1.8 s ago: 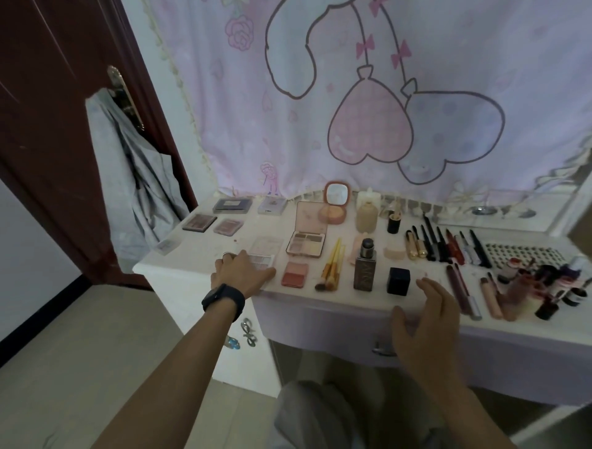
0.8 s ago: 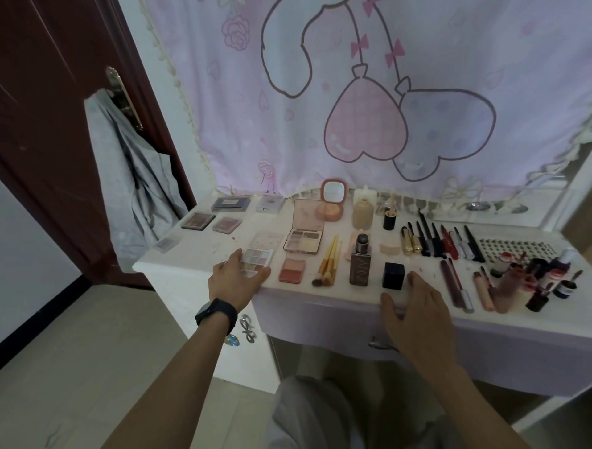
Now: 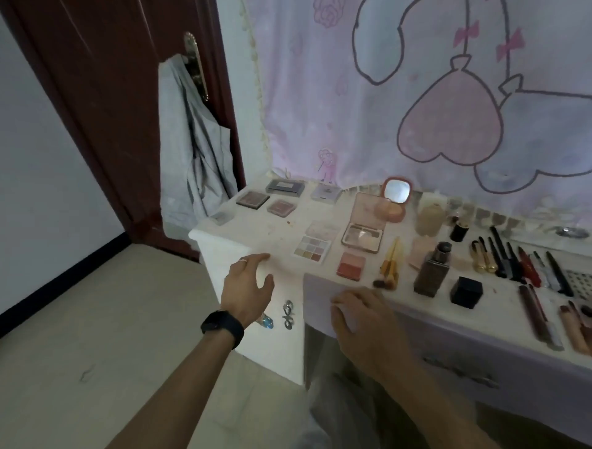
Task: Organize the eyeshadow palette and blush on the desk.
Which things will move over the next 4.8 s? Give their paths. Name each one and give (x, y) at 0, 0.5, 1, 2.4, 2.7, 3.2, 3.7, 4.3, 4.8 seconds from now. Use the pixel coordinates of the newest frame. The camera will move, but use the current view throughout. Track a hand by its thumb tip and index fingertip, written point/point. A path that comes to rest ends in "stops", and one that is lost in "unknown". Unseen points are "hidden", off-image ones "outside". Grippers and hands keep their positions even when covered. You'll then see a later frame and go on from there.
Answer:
small clear single-pan white eyeshadow compact: (221, 218) (221, 218) (230, 225) (369, 279) (377, 282) (382, 281) (357, 270) (317, 289) (279, 268)
left hand: (269, 277)/(268, 256) (222, 231)/(214, 213) (231, 223)/(222, 217) (367, 280)/(365, 263) (383, 294)/(372, 269) (379, 276)/(377, 273) (345, 259)/(347, 276) (323, 304)/(326, 269) (293, 274)/(279, 253)
right hand: (336, 312)/(335, 308) (249, 258)/(250, 232) (249, 266)/(253, 240) (386, 283)/(384, 280) (394, 285)/(389, 277) (394, 281)/(386, 263) (389, 291)/(378, 273) (347, 277)/(346, 277) (332, 300)/(332, 291)

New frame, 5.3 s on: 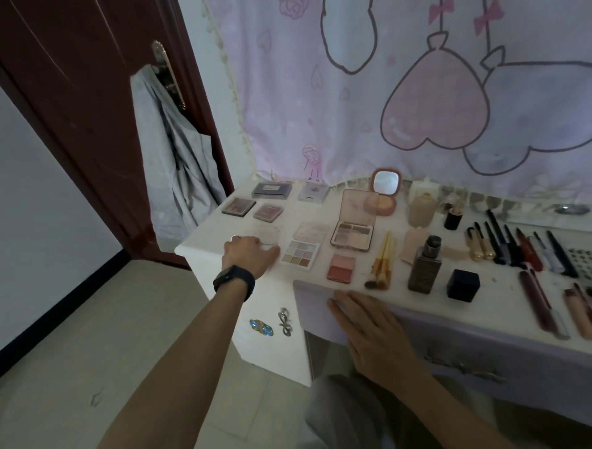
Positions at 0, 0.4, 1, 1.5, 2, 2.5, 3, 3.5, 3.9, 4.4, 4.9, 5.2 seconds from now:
dark nine-pan brown eyeshadow palette: (239, 206) (239, 206) (239, 206) (239, 206) (239, 206) (239, 206) (239, 206) (239, 206) (229, 222) (227, 229) (344, 284) (372, 296)
left hand: (275, 246)/(261, 258) (269, 255)/(254, 241) (270, 251)/(255, 241) (271, 252)/(255, 241) (270, 253)/(254, 243) (245, 263)/(238, 248) (220, 238)/(217, 223) (242, 220)/(236, 205) (231, 231)/(220, 224) (218, 239)/(208, 229) (343, 299)/(334, 256) (370, 306)/(360, 269)
right hand: (352, 334)/(337, 303) (348, 336)/(336, 300) (337, 325)/(336, 295) (337, 326)/(336, 296) (336, 328)/(336, 297) (329, 325)/(330, 299) (273, 314)/(266, 283) (259, 304)/(264, 277) (257, 306)/(264, 279) (256, 283)/(257, 271) (368, 290)/(358, 293) (398, 309)/(385, 312)

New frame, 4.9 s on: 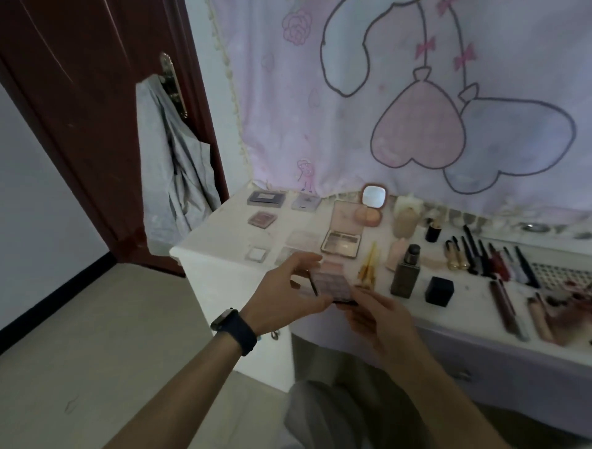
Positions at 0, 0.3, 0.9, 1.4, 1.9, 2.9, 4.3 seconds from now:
dark nine-pan brown eyeshadow palette: (331, 285) (358, 296) (359, 303) (334, 301) (310, 302) (231, 280) (206, 238)
left hand: (330, 298)/(323, 258) (354, 304)/(346, 271) (351, 291)/(346, 270) (316, 290)/(320, 273) (316, 304)/(310, 279) (246, 289)/(230, 264) (215, 247)/(190, 235)
right hand: (353, 291)/(344, 294) (379, 307)/(367, 310) (373, 300)/(362, 294) (357, 274)/(341, 297) (346, 267)/(332, 288) (289, 297)/(288, 287) (263, 304)/(264, 287)

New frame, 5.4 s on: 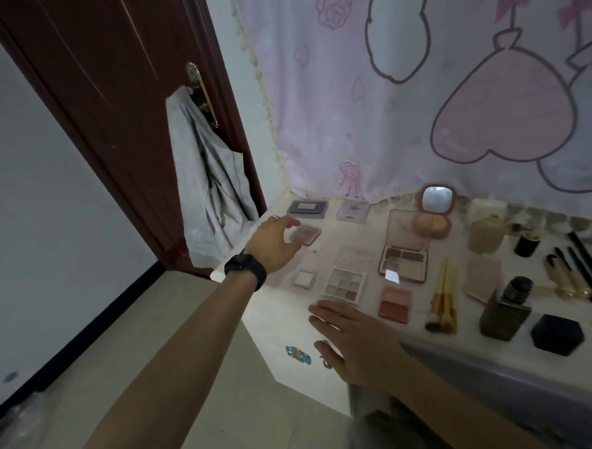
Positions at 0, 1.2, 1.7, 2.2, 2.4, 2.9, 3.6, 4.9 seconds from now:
small pink four-pan palette with clear lid: (306, 234) (353, 287) (447, 349) (472, 378) (474, 373) (461, 370) (426, 365) (377, 362)
left hand: (301, 236)/(297, 224) (351, 304)/(345, 263) (445, 359)/(425, 314) (471, 382)/(455, 328) (471, 379)/(457, 329) (452, 369)/(435, 315) (419, 356)/(420, 327) (392, 381)/(381, 325)
right hand: (317, 344)/(314, 320) (385, 305)/(366, 306) (464, 361)/(450, 359) (493, 397)/(475, 356) (488, 401)/(469, 360) (482, 373)/(452, 345) (437, 351)/(434, 336) (424, 343)/(398, 348)

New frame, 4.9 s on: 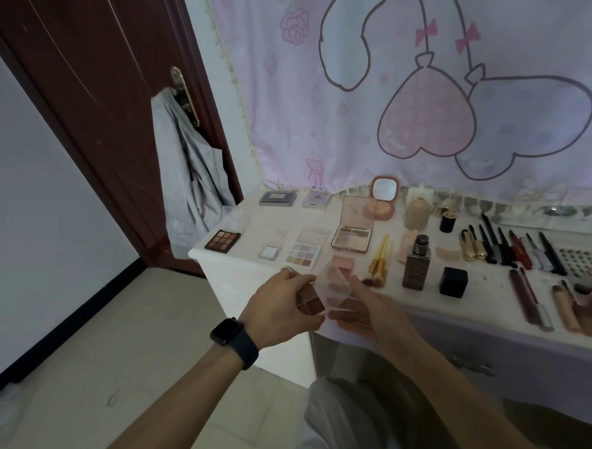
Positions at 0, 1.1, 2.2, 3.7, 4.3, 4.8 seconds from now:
small pink four-pan palette with clear lid: (314, 297) (271, 218) (274, 225) stops
left hand: (326, 315)/(322, 276) (287, 211)/(266, 208) (274, 201)/(268, 207) (246, 210)/(230, 192) (297, 191)/(287, 203) (297, 193)/(280, 186)
right hand: (347, 281)/(333, 290) (302, 307)/(296, 285) (302, 306)/(295, 285) (298, 303)/(297, 287) stops

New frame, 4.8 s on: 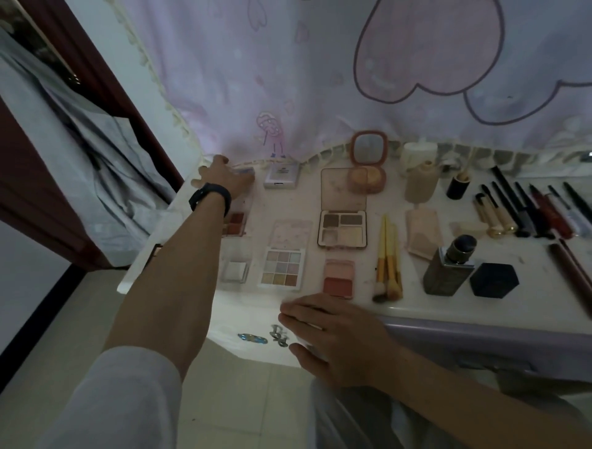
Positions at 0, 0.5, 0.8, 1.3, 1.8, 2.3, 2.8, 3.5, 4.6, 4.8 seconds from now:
gray-purple rectangular palette: (239, 176) (237, 180) (313, 342) (458, 430) outside outside outside outside (374, 421) (346, 397)
left hand: (254, 171)/(228, 162) (250, 176)/(215, 145) (317, 319)/(280, 241) (454, 423)/(366, 299) (472, 440)/(403, 306) (443, 407)/(411, 333) (447, 428)/(439, 336) (404, 375)/(390, 329) (344, 319)/(337, 284) (335, 313)/(347, 308)
right hand: (293, 342)/(283, 314) (292, 345)/(281, 317) (386, 282)/(341, 293) (435, 367)/(413, 365) (458, 410)/(411, 363) (436, 425)/(402, 355) (419, 407)/(380, 325) outside/(399, 332) (377, 369)/(348, 352) (340, 328)/(331, 331)

